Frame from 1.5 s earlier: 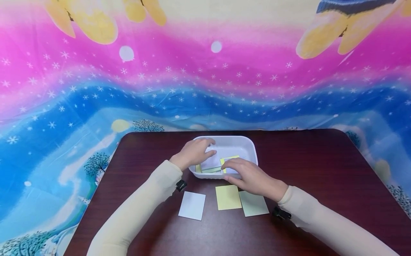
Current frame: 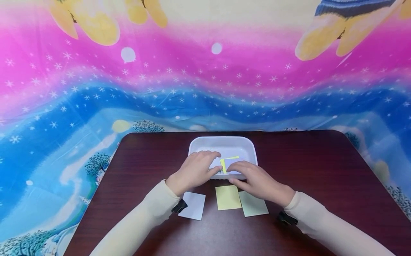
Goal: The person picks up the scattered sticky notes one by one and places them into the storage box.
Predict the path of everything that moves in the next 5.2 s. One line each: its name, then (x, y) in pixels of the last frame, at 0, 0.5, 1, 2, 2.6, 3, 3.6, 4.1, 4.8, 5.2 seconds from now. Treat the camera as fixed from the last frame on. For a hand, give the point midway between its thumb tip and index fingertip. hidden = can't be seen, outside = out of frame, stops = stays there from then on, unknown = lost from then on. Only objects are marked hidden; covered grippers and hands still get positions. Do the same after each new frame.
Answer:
left hand: (223, 163) (223, 168) (223, 172) (227, 181) (228, 185) (230, 187) (232, 192) (234, 196) (238, 201) (238, 202)
right hand: (230, 177) (232, 180) (236, 184) (240, 190) (239, 192) (240, 194) (244, 195) (246, 196) stops

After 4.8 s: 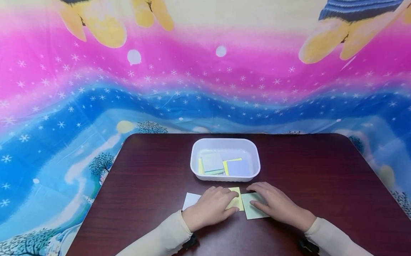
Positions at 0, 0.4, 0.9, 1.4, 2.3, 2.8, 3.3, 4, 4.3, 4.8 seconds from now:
right hand: (251, 197) (250, 199) (251, 202) (252, 204) (253, 204) (253, 199) (254, 196) (257, 195) stops

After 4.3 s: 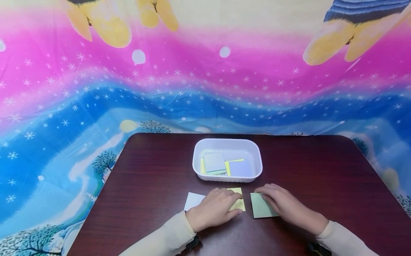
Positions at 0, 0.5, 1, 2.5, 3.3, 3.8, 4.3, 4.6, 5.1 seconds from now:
light green sticky note pad: (265, 205) (265, 204) (266, 201) (266, 190) (265, 186) (263, 182) (261, 180) (259, 178) (256, 173)
left hand: (244, 205) (245, 205) (245, 203) (245, 191) (240, 183) (237, 179) (233, 179) (232, 176) (228, 174)
right hand: (261, 195) (262, 194) (263, 192) (264, 181) (263, 176) (261, 173) (259, 171) (257, 169) (255, 165)

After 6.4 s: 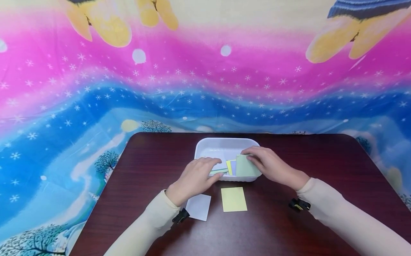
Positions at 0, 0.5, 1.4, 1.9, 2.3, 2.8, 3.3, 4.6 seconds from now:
light green sticky note pad: (248, 166) (244, 164) (237, 159) (234, 157) (232, 158) (230, 161) (231, 165) (232, 168)
left hand: (224, 168) (222, 167) (220, 163) stops
right hand: (246, 157) (241, 156) (235, 151) (231, 149) (228, 151) (228, 152) (228, 157) (226, 158)

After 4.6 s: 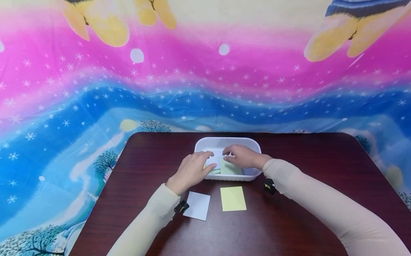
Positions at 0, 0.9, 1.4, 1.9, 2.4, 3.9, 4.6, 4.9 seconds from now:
left hand: (217, 160) (215, 160) (215, 162) (215, 164) (215, 167) (215, 175) (214, 179) (213, 181)
right hand: (225, 157) (226, 153) (226, 156) (227, 161) (229, 166) (230, 179) (229, 185) (229, 188)

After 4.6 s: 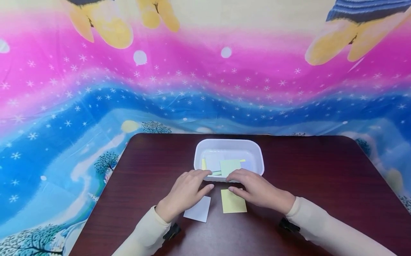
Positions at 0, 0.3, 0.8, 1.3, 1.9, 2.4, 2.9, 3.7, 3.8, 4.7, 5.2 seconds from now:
left hand: (214, 180) (214, 182) (213, 186) (211, 189) (208, 194) (207, 201) (205, 206) (203, 207) (204, 207) (203, 203) (202, 200)
right hand: (229, 186) (230, 190) (231, 194) (232, 197) (231, 199) (230, 199) (228, 202) stops

